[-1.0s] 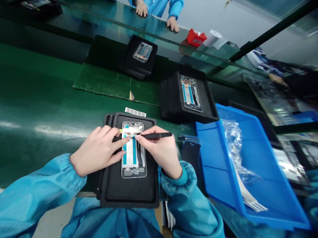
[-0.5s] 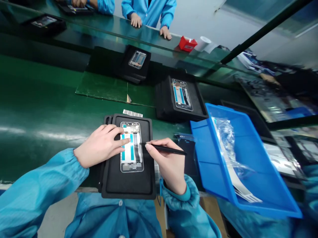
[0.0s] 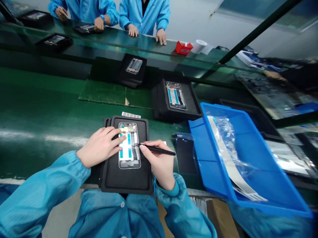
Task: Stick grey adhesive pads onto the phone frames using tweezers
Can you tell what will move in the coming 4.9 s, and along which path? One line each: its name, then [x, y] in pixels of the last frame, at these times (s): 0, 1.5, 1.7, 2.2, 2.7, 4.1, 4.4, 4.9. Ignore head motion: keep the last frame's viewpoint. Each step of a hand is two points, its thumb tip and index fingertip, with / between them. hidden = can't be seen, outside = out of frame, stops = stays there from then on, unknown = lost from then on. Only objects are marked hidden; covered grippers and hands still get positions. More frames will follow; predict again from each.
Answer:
black tweezers: [157, 149] [157, 150] [150, 152] [152, 150] [184, 163] [171, 156] [182, 158] [175, 161]
black tray with phone frame: [129, 153] [57, 124] [53, 88] [52, 76] stops
sheet of grey adhesive pads: hidden [163, 156] [163, 156] [163, 156] [157, 169] [159, 169] [158, 169] [161, 156]
small grey adhesive pad: hidden hidden hidden hidden hidden hidden [158, 156] [149, 156]
left hand: [122, 147]/[126, 137] [48, 126]/[43, 115] [46, 91]/[44, 89] [54, 67]/[46, 65] [153, 145]/[155, 145] [150, 154]/[153, 150] [150, 157]/[156, 149] [146, 156]/[146, 157]
right hand: [141, 145]/[146, 145] [143, 145]/[145, 144] [136, 148]/[138, 147] [139, 145]/[143, 145] [171, 160]/[175, 159] [158, 155]/[161, 153] [167, 157]/[171, 156] [158, 159]/[164, 157]

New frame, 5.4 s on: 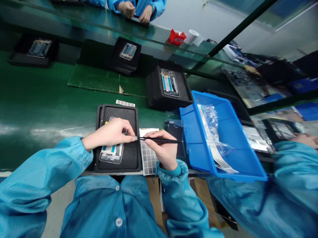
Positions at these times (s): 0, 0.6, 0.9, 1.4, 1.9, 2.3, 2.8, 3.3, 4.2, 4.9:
black tweezers: [161, 140] [158, 139] [159, 137] [139, 129] [131, 129] stops
small grey adhesive pad: [137, 138] [133, 138] [134, 136] [118, 130] [113, 132] stops
left hand: [134, 138]/[133, 139] [132, 138]/[131, 140] [123, 128]/[124, 126] [114, 119]/[112, 120] [108, 120]/[107, 121] [104, 129]/[104, 129] [104, 130]/[105, 129] [105, 133]/[107, 130] [104, 136]/[107, 132] [104, 136]/[107, 131]
right hand: [144, 139]/[150, 138] [141, 138]/[147, 137] [142, 135]/[147, 135] [123, 128]/[128, 130] [116, 131]/[121, 133] stops

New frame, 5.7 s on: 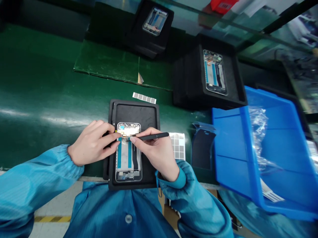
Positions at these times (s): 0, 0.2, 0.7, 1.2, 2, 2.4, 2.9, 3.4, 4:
black tweezers: [151, 136] [151, 136] [150, 136] [150, 137] [169, 155] [180, 162] [238, 187] [266, 181] [268, 173]
left hand: [116, 141]/[120, 135] [117, 141]/[120, 135] [117, 143]/[121, 137] [119, 147]/[123, 139] [113, 160]/[125, 147] [117, 163]/[127, 141] [206, 139]/[209, 128] [218, 136]/[219, 135] [228, 142]/[225, 143]
right hand: [131, 137]/[136, 138] [131, 137]/[136, 138] [130, 138]/[136, 139] [131, 137]/[135, 139] [147, 149]/[152, 150] [157, 155]/[161, 155] [219, 171]/[222, 172] [245, 162]/[257, 167] [245, 155]/[258, 161]

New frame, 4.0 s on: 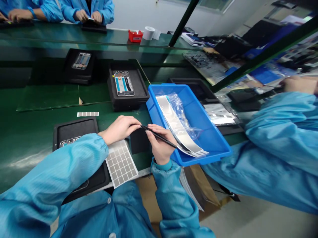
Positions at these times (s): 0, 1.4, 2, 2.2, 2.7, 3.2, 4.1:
black tweezers: [160, 137] [161, 130] [86, 139] [85, 140] [84, 141] stops
black tray with phone frame: [81, 155] [81, 155] [73, 156] [75, 156] [73, 155] [68, 156] [62, 157]
left hand: [140, 126]/[142, 127] [137, 123]/[137, 123] [56, 144]/[61, 140] [61, 154]/[66, 147] [61, 154]/[67, 146] [61, 154]/[67, 147] [63, 157]/[70, 149]
right hand: [147, 131]/[153, 132] [147, 124]/[151, 125] [70, 144]/[78, 144] stops

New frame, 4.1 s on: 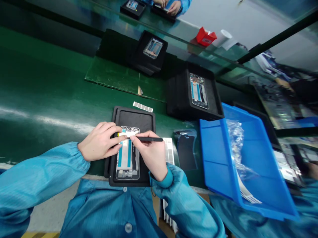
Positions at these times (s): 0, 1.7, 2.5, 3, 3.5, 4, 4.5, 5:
black tweezers: [147, 139] hidden [179, 155] [176, 154] [175, 154] [193, 158] [183, 158] [175, 155]
black tray with phone frame: [132, 147] [96, 34] [64, 35] stops
sheet of grey adhesive pads: [168, 153] [168, 153] [166, 167] [166, 166] [165, 165] [168, 165] [168, 142] [168, 142]
small grey adhesive pad: hidden hidden hidden hidden [158, 150] [165, 153] [152, 152] [146, 148]
left hand: [120, 143]/[126, 138] [100, 66]/[89, 56] [156, 153]/[158, 145] [156, 154]/[157, 146] [156, 153]/[157, 146] [160, 159]/[164, 144] [152, 150]/[151, 151] [145, 146]/[144, 148]

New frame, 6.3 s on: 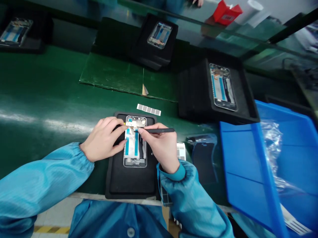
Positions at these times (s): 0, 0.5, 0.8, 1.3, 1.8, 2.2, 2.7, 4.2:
black tweezers: [158, 130] [157, 131] [157, 131] [157, 131] [155, 132] [161, 130] [161, 130] [148, 151]
black tray with phone frame: [132, 155] [132, 155] [132, 155] [132, 156] [133, 156] [134, 157] [134, 158] [42, 38]
left hand: [124, 139]/[128, 129] [124, 139]/[128, 129] [124, 138]/[128, 128] [126, 142]/[131, 129] [125, 142]/[131, 132] [126, 142]/[132, 130] [126, 144]/[129, 138] [29, 40]/[22, 45]
right hand: [138, 128]/[144, 130] [138, 129]/[144, 130] [138, 129]/[144, 130] [138, 129]/[144, 130] [139, 129]/[143, 131] [142, 126]/[147, 128] [143, 126]/[147, 128] [134, 151]/[136, 151]

